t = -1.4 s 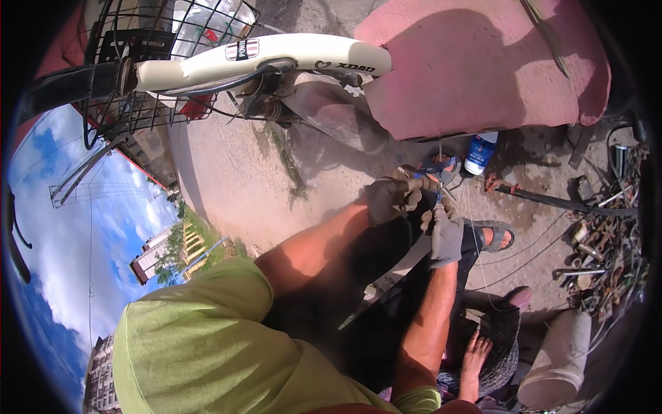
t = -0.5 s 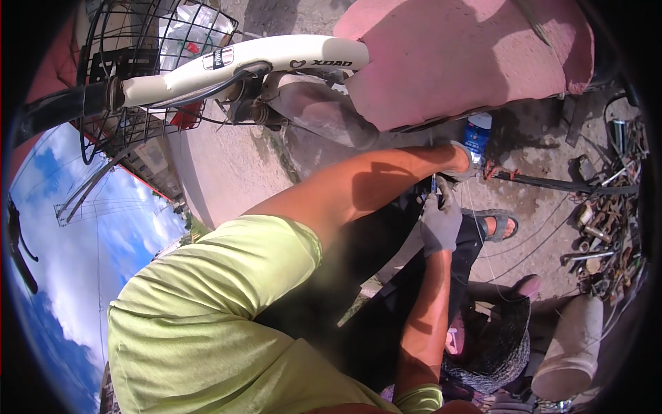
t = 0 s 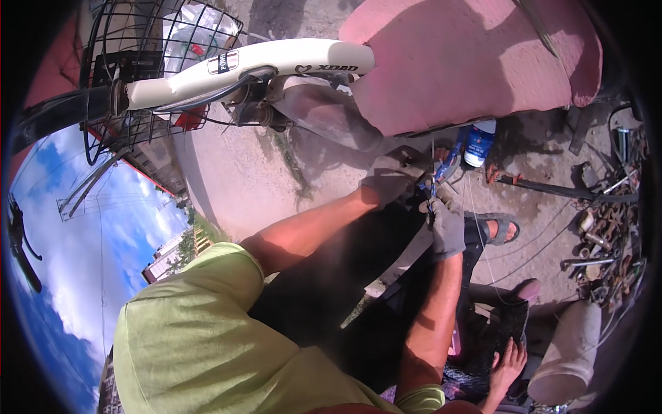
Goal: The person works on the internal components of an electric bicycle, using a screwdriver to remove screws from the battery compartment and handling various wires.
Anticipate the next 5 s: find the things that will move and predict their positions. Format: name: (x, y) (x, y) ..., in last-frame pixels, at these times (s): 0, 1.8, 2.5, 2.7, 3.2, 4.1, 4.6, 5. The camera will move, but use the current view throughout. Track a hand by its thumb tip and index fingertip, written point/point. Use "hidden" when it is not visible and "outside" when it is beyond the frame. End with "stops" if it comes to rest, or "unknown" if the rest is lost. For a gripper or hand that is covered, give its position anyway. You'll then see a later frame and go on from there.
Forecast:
black brake cable with metal rod end: (431, 197) (436, 191) (434, 211) (432, 195) (431, 195) (442, 193) stops
blue plastic strip: (445, 168) (477, 179) (476, 181) (439, 184) (423, 187) (440, 184) (434, 187) (446, 174)
left hand: (432, 176)/(432, 169) (450, 169)/(452, 166) (462, 183)/(466, 172) (431, 178)/(437, 179) (411, 199)/(409, 205) (457, 175)/(453, 176) (479, 170)/(474, 165) (423, 178)/(427, 175)
right hand: (435, 201)/(429, 186) (436, 197)/(440, 184) (436, 205)/(431, 189) (436, 201)/(428, 183) (434, 202)/(427, 184) (442, 201)/(450, 186) (438, 203)/(432, 187) (444, 203)/(437, 205)

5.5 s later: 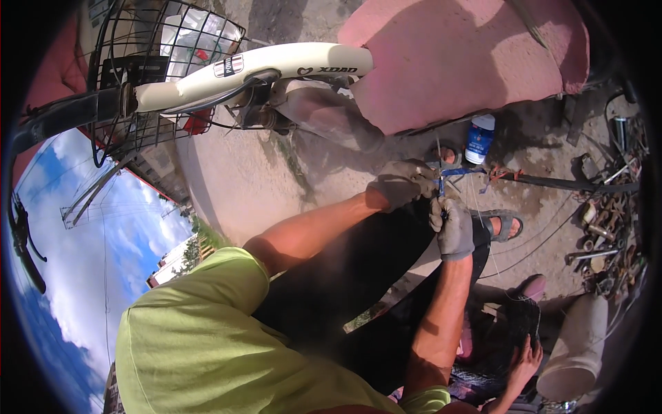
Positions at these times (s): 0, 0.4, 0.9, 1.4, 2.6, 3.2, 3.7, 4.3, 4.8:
black brake cable with metal rod end: (441, 193) (433, 195) (419, 196) (425, 193) (424, 185) (426, 192) (426, 193) (423, 193) (430, 189)
blue plastic strip: (453, 172) (448, 174) (426, 177) (429, 179) (423, 177) (413, 189) (424, 184) (420, 178) (425, 180)
left hand: (429, 187)/(432, 183) (422, 185)/(424, 188) (414, 184)/(412, 174) (415, 188)/(418, 183) (419, 185)/(430, 175) (431, 184)/(428, 182) (428, 178)/(425, 179) (418, 194)/(418, 187) (426, 190)/(431, 173)
right hand: (445, 199)/(438, 202) (434, 202)/(429, 190) (425, 197)/(421, 187) (421, 197)/(420, 189) (419, 191)/(420, 176) (423, 191)/(426, 185) (429, 192)/(430, 190) (427, 194)/(433, 195) (431, 191)/(429, 197)

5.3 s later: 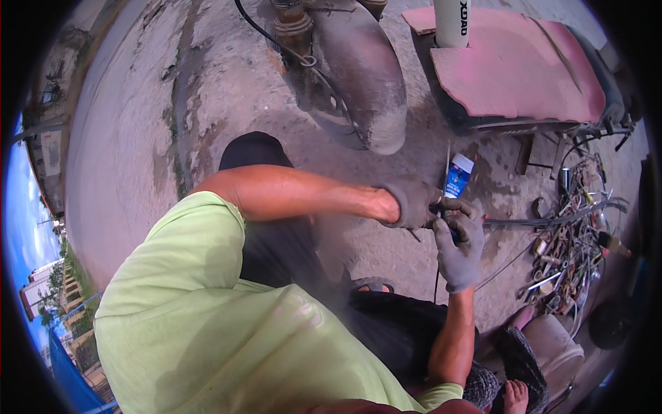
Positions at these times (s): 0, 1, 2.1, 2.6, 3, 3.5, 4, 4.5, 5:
black brake cable with metal rod end: (442, 212) (425, 209) (422, 217) (442, 211) (446, 212) (445, 215) (444, 215) (437, 216) (443, 215)
blue plastic strip: (439, 209) (437, 237) (451, 240) (462, 250) (463, 254) (465, 246) (471, 248) (463, 227) (467, 230)
left hand: (434, 217)/(430, 209) (416, 270)/(405, 251) (404, 219)/(408, 212) (438, 201)/(446, 195) (446, 207)/(456, 198) (447, 206)/(451, 197) (445, 202)/(446, 196) (428, 201)/(431, 194) (433, 205)/(429, 194)
right hand: (441, 222)/(446, 222) (423, 221)/(421, 212) (424, 222)/(429, 205) (453, 204)/(454, 191) (457, 204)/(465, 191) (455, 203)/(465, 195) (455, 211)/(464, 207) (448, 213)/(437, 211) (453, 218)/(448, 220)

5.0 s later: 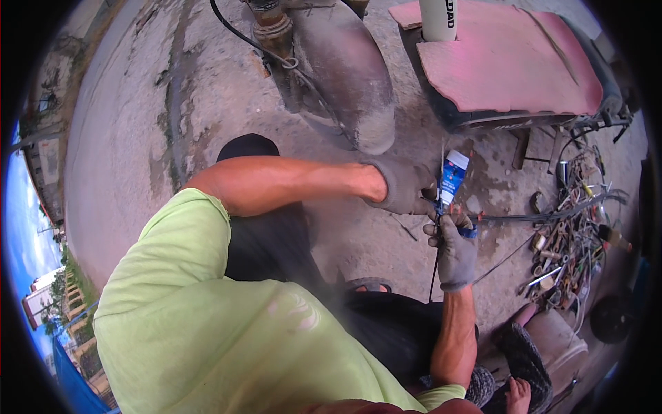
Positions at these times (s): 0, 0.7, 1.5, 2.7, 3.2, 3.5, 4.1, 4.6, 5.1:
black brake cable with metal rod end: (439, 215) (453, 216) (442, 217) (440, 223) (437, 224) (442, 220) (442, 224) stops
blue plastic strip: (463, 230) (495, 238) (476, 228) (443, 213) (437, 217) (444, 219) stops
left hand: (428, 205)/(424, 193) (437, 207)/(428, 201) (438, 202)/(438, 207) (443, 210)/(442, 218) (441, 217)/(437, 221) (445, 213)/(438, 218) (447, 210)/(444, 220) (450, 206)/(451, 217) (446, 204)/(448, 214)
right hand: (448, 217)/(444, 220) (471, 216)/(475, 218) (457, 220)/(455, 219) (466, 228)/(465, 228) (430, 234)/(434, 230) (427, 228)/(451, 215) (444, 226)/(452, 214) (441, 221)/(449, 218) (435, 234)/(446, 220)

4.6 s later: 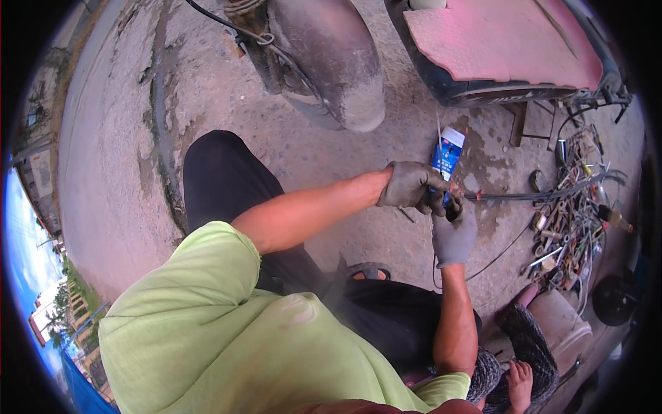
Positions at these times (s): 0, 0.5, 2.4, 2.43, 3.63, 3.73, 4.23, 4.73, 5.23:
black brake cable with metal rod end: (437, 205) (437, 206) (436, 207) (437, 208) (415, 201) (412, 201) (429, 204) (414, 202) (416, 204)
blue plastic strip: (446, 199) (446, 198) (421, 225) (423, 222) (419, 191) (418, 193) (428, 190) (416, 191) (416, 191)
left hand: (447, 185)/(449, 197) (443, 183)/(445, 193) (437, 189)/(433, 196) (438, 192)/(434, 200) (427, 196)/(417, 207) (429, 202)/(421, 214) (413, 186)/(410, 193) (403, 206)/(400, 208) (404, 199)/(396, 206)
right hand: (438, 201)/(447, 197) (432, 215)/(443, 200) (421, 203)/(413, 200) (418, 205)/(409, 204) (411, 206)/(419, 197) (411, 205)/(419, 198) (450, 207)/(440, 201) (405, 209)/(398, 212) (417, 203)/(404, 207)

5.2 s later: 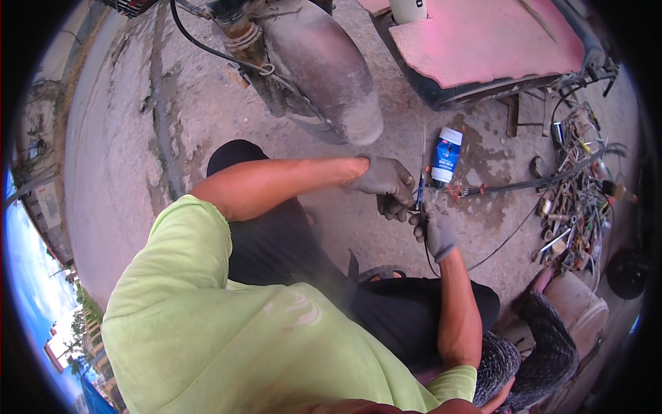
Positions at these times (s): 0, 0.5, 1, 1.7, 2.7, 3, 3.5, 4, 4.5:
blue plastic strip: (420, 193) (418, 193) (426, 193) (418, 192) (415, 188) (417, 186) (420, 192) (405, 199) (417, 182)
left hand: (409, 201)/(402, 209) (423, 203)/(410, 210) (404, 211)/(397, 212) (407, 216)/(402, 212) (410, 196)/(403, 198) (417, 194)/(410, 200) (410, 200)/(407, 199) (380, 200)/(388, 190) (403, 177)/(402, 174)
right hand: (423, 204)/(411, 209) (414, 210)/(418, 196) (434, 198)/(421, 203) (405, 213)/(393, 218) (423, 200)/(418, 184) (419, 193)/(418, 178) (433, 185)/(430, 180) (423, 190)/(418, 187) (421, 188)/(418, 187)

